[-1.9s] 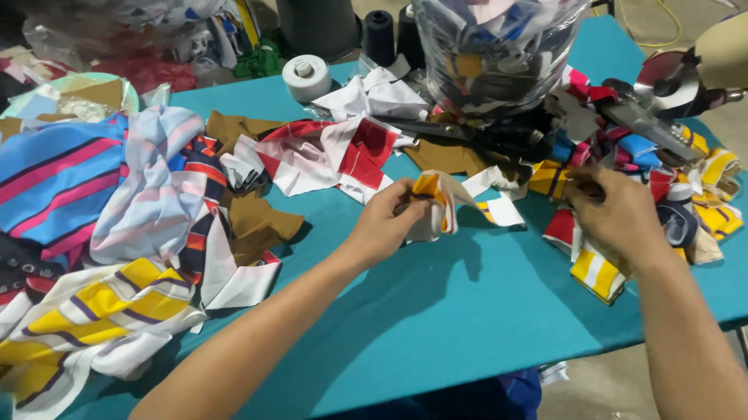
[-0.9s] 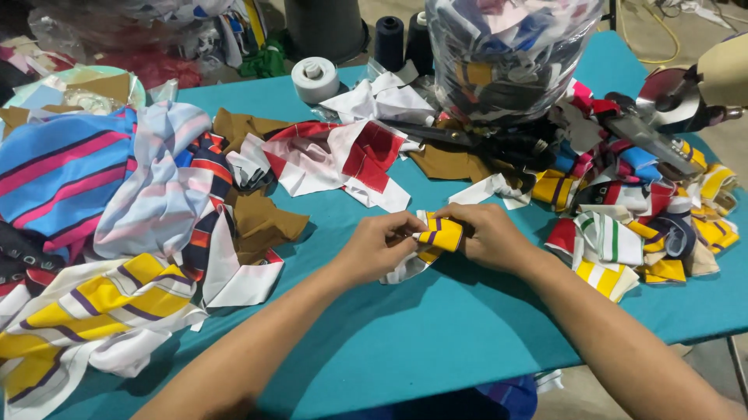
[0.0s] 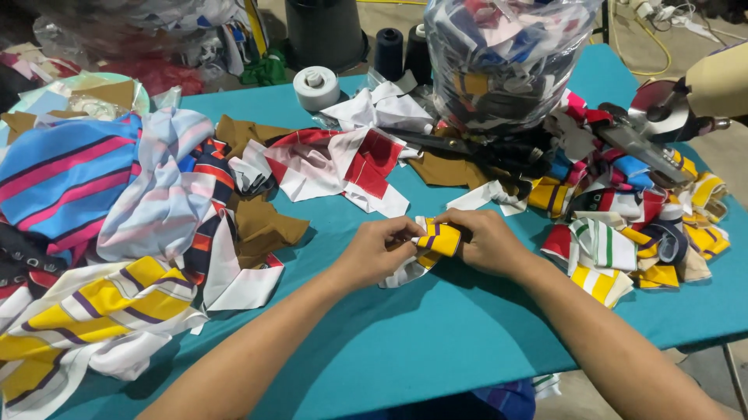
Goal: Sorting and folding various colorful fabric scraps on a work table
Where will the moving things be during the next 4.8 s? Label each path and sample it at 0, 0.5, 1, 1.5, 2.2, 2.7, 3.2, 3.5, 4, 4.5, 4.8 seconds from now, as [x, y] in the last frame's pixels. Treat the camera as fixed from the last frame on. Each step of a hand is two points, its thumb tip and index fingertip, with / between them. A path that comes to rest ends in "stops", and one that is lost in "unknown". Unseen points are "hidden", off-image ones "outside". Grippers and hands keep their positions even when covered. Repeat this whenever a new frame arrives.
yellow fabric strip with purple stripe: [436, 241] [442, 227] [457, 177] [429, 223] [433, 209] [477, 179] [462, 200] [440, 224] [436, 224] [436, 226] [453, 212]
left hand: [415, 243]/[425, 236] [419, 245]/[421, 229] [354, 186]/[350, 179] [334, 203]/[345, 192] [430, 199]/[436, 150] [465, 194]/[466, 211] [407, 241]/[413, 243] [378, 258]/[376, 262] [376, 261]/[379, 261] [376, 261]/[381, 258] [370, 261]/[376, 257]
right hand: [440, 240]/[433, 223] [459, 224]/[448, 206] [557, 163]/[546, 152] [515, 236]/[499, 201] [439, 194]/[424, 197] [512, 155]/[497, 140] [540, 153]/[539, 144] [518, 175]/[523, 167] [510, 178]/[517, 174] [510, 178]/[519, 174] [544, 162]/[555, 158]

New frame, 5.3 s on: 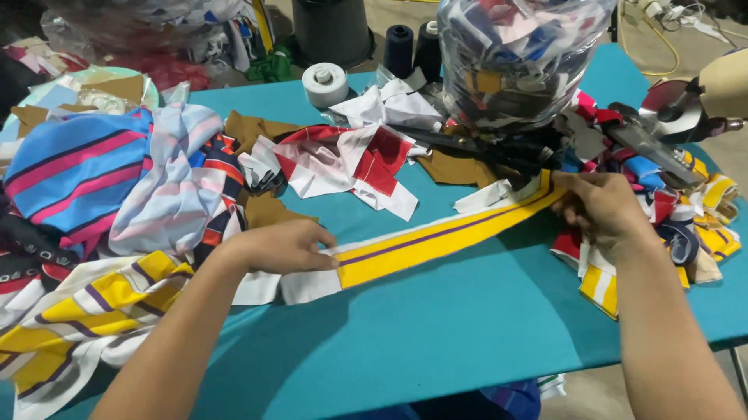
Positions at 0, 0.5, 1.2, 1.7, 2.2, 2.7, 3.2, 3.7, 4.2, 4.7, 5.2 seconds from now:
yellow fabric strip with purple stripe: [432, 241] [436, 243] [440, 237] [456, 235] [467, 223] [438, 244] [448, 238] [450, 235] [452, 246] [456, 246] [421, 248]
left hand: [337, 261]/[339, 262] [318, 269]/[316, 259] [328, 257]/[327, 262] [353, 264]/[351, 266] [351, 274]/[353, 269] [303, 262]/[303, 261] [315, 268]/[310, 264] [318, 267]/[325, 253] [325, 277]/[333, 259] [325, 264]/[320, 253] [528, 256]/[541, 232]
right hand: [559, 173]/[555, 180] [568, 191]/[570, 208] [550, 201]/[543, 188] [551, 214]/[547, 186] [568, 189]/[570, 179] [553, 220]/[543, 197] [567, 203]/[563, 183] [564, 201]/[562, 173] [574, 205]/[577, 171] [580, 212]/[579, 188] [583, 208]/[577, 194]

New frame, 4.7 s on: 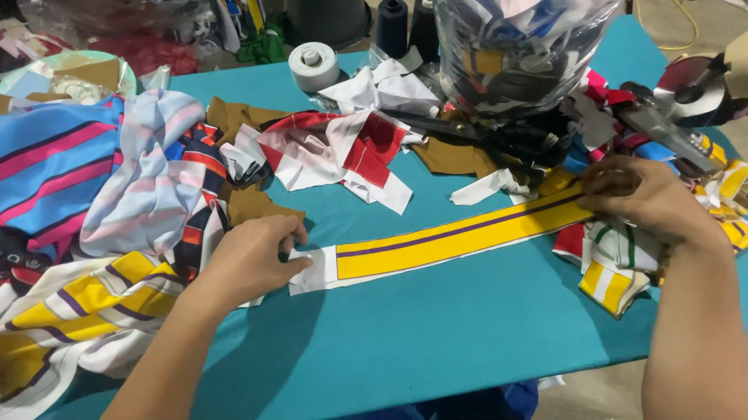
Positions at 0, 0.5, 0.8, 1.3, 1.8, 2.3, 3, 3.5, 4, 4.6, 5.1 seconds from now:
yellow fabric strip with purple stripe: [450, 241] [414, 242] [434, 240] [416, 246] [375, 266] [378, 258] [429, 239] [489, 209] [432, 234] [411, 243] [409, 243]
left hand: [311, 263]/[305, 251] [526, 251]/[540, 225] [527, 266]/[539, 240] [323, 245]/[323, 229] [310, 269]/[291, 275] [326, 294]/[326, 276] [396, 273]/[388, 265] [457, 230]/[472, 223] [397, 253]/[403, 246] [369, 255]/[384, 240] [382, 254]/[378, 252]
right hand: [582, 204]/[583, 177] [586, 199]/[580, 183] [602, 181]/[589, 173] [461, 203]/[451, 182] [325, 251]/[309, 230] [442, 230]/[456, 244] [476, 216]/[481, 216] [502, 195]/[502, 191] [458, 211]/[458, 200] [426, 217]/[434, 221] [429, 229]/[434, 226]

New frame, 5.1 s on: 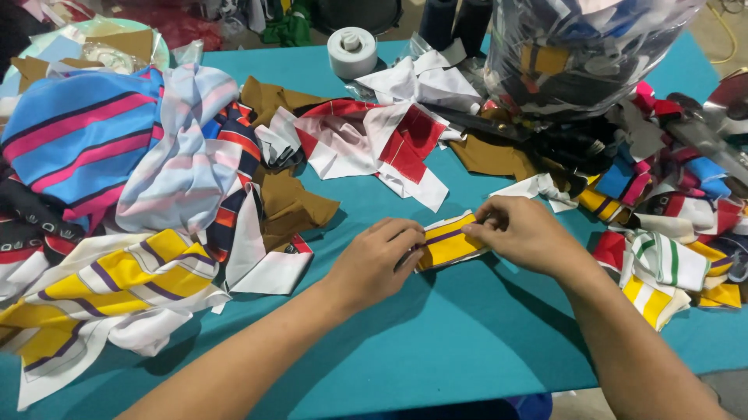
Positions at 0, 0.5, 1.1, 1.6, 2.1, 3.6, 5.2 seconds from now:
yellow fabric strip with purple stripe: [449, 241] [443, 241] [457, 235] [428, 245] [432, 251] [419, 239] [602, 135]
left hand: [422, 250]/[417, 248] [408, 239]/[407, 244] [416, 265]/[431, 264] [417, 253]/[414, 252] [414, 245]/[419, 208] [422, 243]/[414, 198] [565, 144]/[554, 130]
right hand: [470, 229]/[474, 226] [466, 231]/[469, 229] [484, 214]/[478, 208] [433, 244]/[435, 237] [434, 251]/[436, 241] [420, 242]/[408, 225] [600, 141]/[616, 130]

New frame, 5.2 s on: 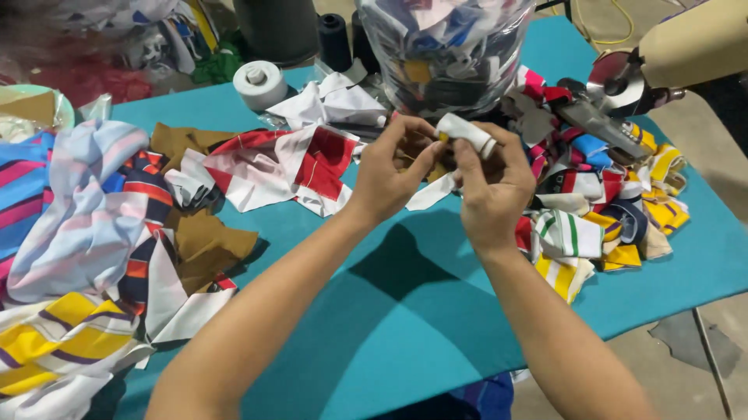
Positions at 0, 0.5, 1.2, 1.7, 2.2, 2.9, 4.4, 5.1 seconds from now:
white fabric strip with green stripe: [568, 234] [568, 234] [568, 234] [561, 231] [587, 225] [442, 222] [309, 241] [317, 221]
left hand: [439, 147]/[430, 135] [445, 191]/[444, 188] [442, 200]/[450, 185] [504, 209]/[512, 198] [553, 234]/[566, 223] [375, 201]/[375, 213] [292, 242]/[286, 225] outside/[396, 376]

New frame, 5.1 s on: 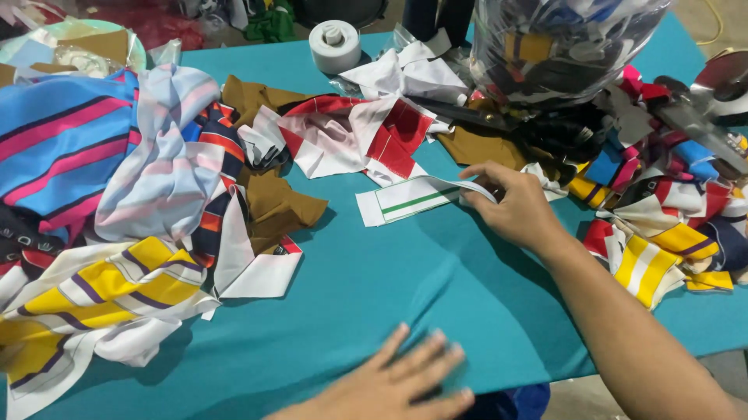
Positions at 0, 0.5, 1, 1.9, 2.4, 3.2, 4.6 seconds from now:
white fabric strip with green stripe: [418, 197] [410, 201] [399, 204] [395, 193] stops
red and white fabric scrap: [353, 136] [353, 136] [353, 136] [386, 133] [440, 132] [473, 110] [50, 126]
left hand: outside/[464, 365] [455, 413]/[479, 358] unknown
right hand: [463, 198]/[458, 178] [464, 196]/[463, 161] [446, 204]/[437, 177] [412, 176]/[419, 117] [462, 122]/[458, 111] [493, 95]/[481, 88] [416, 158]/[412, 134]

